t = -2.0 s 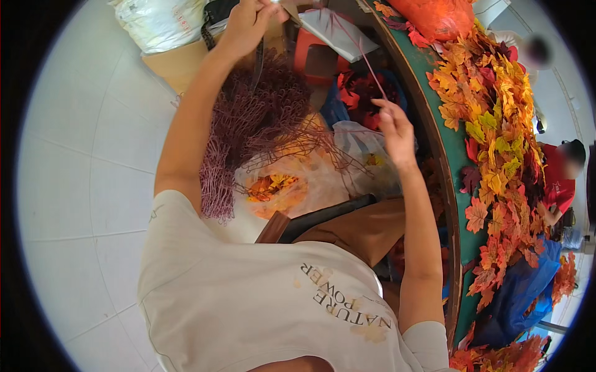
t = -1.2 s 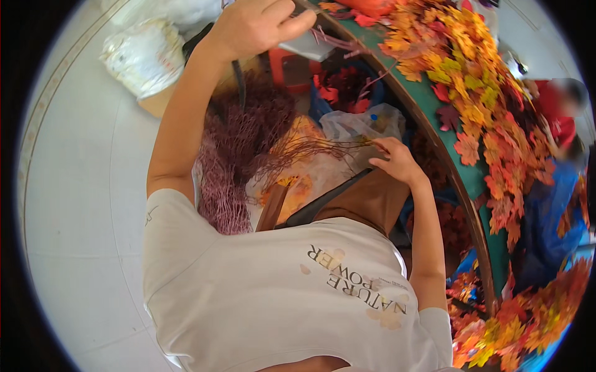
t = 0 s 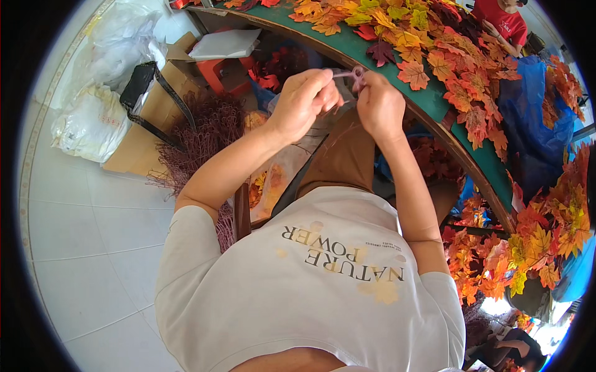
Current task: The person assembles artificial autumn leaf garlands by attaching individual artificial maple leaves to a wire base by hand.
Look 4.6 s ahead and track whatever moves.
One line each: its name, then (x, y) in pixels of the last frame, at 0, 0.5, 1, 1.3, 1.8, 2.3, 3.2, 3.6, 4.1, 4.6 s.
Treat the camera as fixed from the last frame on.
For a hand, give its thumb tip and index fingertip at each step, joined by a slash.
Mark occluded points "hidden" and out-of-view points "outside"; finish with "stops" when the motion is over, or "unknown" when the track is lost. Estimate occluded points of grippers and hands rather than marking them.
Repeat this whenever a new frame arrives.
brown wire vine with loop ends: (354, 78) (305, 80) (362, 164) (440, 212) (382, 155) (334, 191) (411, 116) (408, 132) (428, 130) (436, 135)
small tangled bunch of brown wire vines: (272, 136) (272, 136) (272, 136) (272, 136) (263, 144) (271, 158) (129, 189) (180, 184) (174, 204) (174, 204)
left hand: (320, 69)/(316, 95) (114, 43)/(118, 51) unknown
right hand: (373, 84)/(370, 79) (412, 116)/(406, 116) (384, 133)/(378, 76) (512, 166)/(489, 187) (477, 186)/(453, 164) (290, 166)/(286, 170) (431, 130)/(423, 139) (450, 156)/(437, 164) (467, 176)/(454, 177) (445, 182)/(432, 182)

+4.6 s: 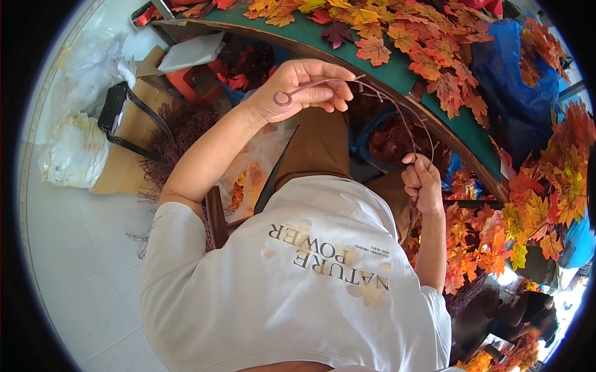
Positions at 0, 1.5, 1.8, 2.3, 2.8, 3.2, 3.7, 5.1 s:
brown wire vine with loop ends: (399, 107) (374, 168) (369, 166) (357, 161) (364, 152) (365, 162) (364, 152) (361, 162)
orange and pink maple leaf pair: hidden hidden hidden hidden hidden hidden (396, 31) (358, 78)
left hand: (331, 96)/(348, 82) (378, 108)/(391, 94) (373, 108)/(379, 87) (365, 103)/(369, 93) (343, 81)/(350, 81) (347, 95)/(349, 92) (335, 95)/(336, 92) (351, 95)/(350, 91)
right hand: (421, 156)/(406, 158) (395, 107)/(388, 102) (382, 100)/(378, 97) (388, 84)/(390, 81) (369, 83)/(367, 77) (353, 96)/(355, 93) (398, 47)/(392, 37) (367, 91)/(359, 91)

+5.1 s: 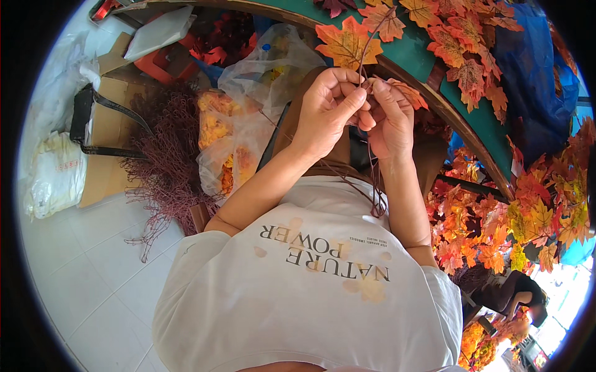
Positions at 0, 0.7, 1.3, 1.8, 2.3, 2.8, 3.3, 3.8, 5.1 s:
brown wire vine with loop ends: (372, 177) (373, 172) (371, 170) (369, 172) (370, 169) (371, 171) (363, 167) (353, 159) (325, 124)
orange and pink maple leaf pair: (371, 65) (382, 69) (391, 74) (386, 75) (323, 51) (286, 70) (312, 59) (279, 52) (250, 53)
left hand: (361, 90)/(359, 82) (361, 92)/(358, 82) (363, 95)/(362, 83) (359, 95)/(360, 86) (330, 66)/(329, 64) (353, 90)/(355, 83) (351, 88)/(350, 87) (329, 80)/(330, 78) (296, 66)/(298, 65)
right hand: (381, 83)/(370, 81) (372, 90)/(380, 76) (375, 94)/(376, 81) (373, 97)/(372, 85) (353, 116)/(348, 105) (361, 108)/(351, 112) (357, 73)/(359, 73) outside outside

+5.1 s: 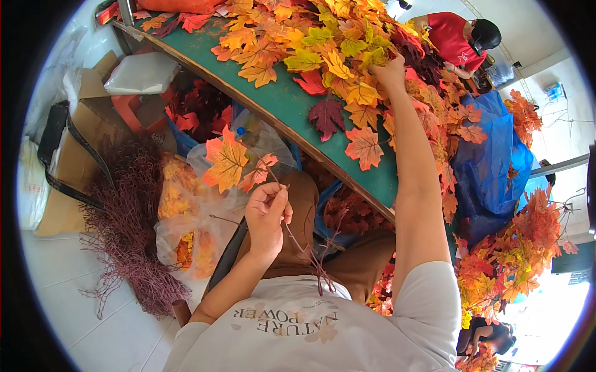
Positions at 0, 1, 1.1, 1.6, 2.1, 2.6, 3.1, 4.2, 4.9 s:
brown wire vine with loop ends: (305, 251) (317, 291) (320, 292) (327, 300) (330, 300) (328, 300) (329, 299) (331, 279) (308, 272)
orange and pink maple leaf pair: (240, 166) (297, 179) (307, 194) (332, 210) (349, 218) (349, 217) (350, 218) (347, 183) (309, 160)
yellow-green maple leaf pair: (374, 56) (338, 228) (337, 238) (352, 260) (385, 243) (381, 244) (379, 244) (322, 208) (260, 171)
left hand: (283, 191)/(285, 188) (327, 220)/(330, 213) (331, 224)/(338, 216) (349, 242)/(354, 231) (362, 263)/(363, 251) (358, 264)/(362, 250) (358, 261)/(361, 250) (322, 225)/(327, 221) (296, 200)/(300, 192)
right hand: (377, 61)/(393, 54) (333, 238)/(338, 221) (344, 243)/(350, 231) (355, 271)/(360, 262) (374, 254)/(373, 246) (370, 256)/(369, 248) (366, 255)/(367, 247) (336, 224)/(345, 214) (392, 144)/(388, 130)

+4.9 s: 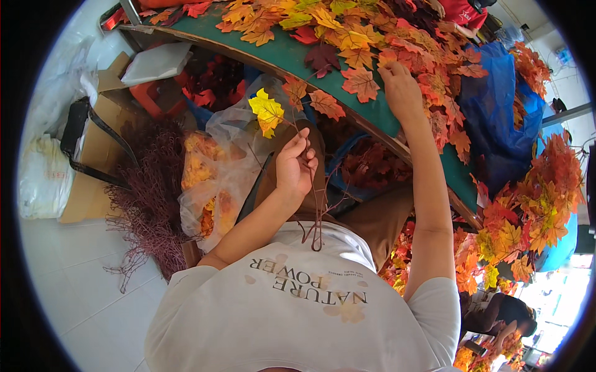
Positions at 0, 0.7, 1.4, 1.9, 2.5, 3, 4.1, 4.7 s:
brown wire vine with loop ends: (319, 209) (316, 201) (313, 191) (306, 185) (297, 182) (301, 185) (311, 209) (310, 209)
orange and pink maple leaf pair: (310, 99) (303, 98) (294, 98) (276, 92) (257, 86) (275, 91) (281, 108) (286, 103)
yellow-green maple leaf pair: (266, 112) (265, 101) (264, 89) (249, 90) (232, 89) (247, 85) (325, 91) (339, 96)
orange maple leaf pair: hidden hidden hidden hidden (362, 38) (428, 19) (343, 132) (346, 138)
right hand: (389, 81)/(383, 68) (390, 80)/(383, 72) (422, 114)/(430, 94) (380, 61)/(376, 50) (366, 54)/(352, 48) (428, 17)/(425, 20) (348, 143)/(347, 134) (347, 147)/(346, 139)

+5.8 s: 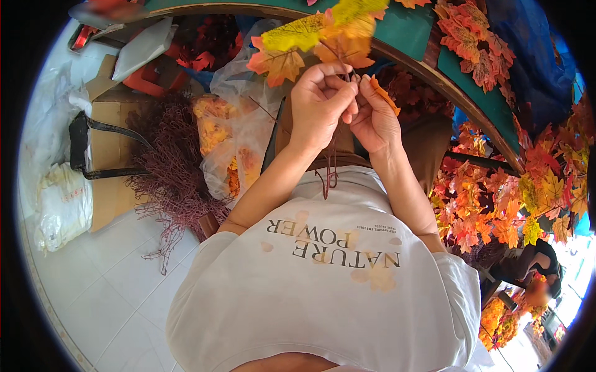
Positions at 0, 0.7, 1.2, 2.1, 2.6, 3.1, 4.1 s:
brown wire vine with loop ends: (332, 158) (336, 156) (341, 176) (335, 173) (329, 181) (332, 166) (332, 163)
orange and pink maple leaf pair: (279, 61) (304, 51) (370, 38) (369, 23) (326, 24) (341, 20) (323, 16)
yellow-green maple leaf pair: (324, 24) (346, 25) (327, 36) (373, 52) (340, 62) (358, 52) (273, 57)
orange maple leaf pair: (363, 69) (373, 74) (376, 93) (384, 97) (376, 106) (391, 95) (351, 86)
left hand: (355, 84)/(350, 69) (360, 88)/(356, 72) (346, 93)/(344, 77) (358, 94)/(360, 86) (347, 95)/(346, 83) (358, 92)/(360, 84) (328, 86)/(323, 70)
right hand: (367, 80)/(362, 76) (371, 85)/(368, 80) (366, 91)/(372, 91) (375, 92)/(376, 82) (381, 89)/(372, 83) (381, 90)/(378, 82) (353, 94)/(354, 75)

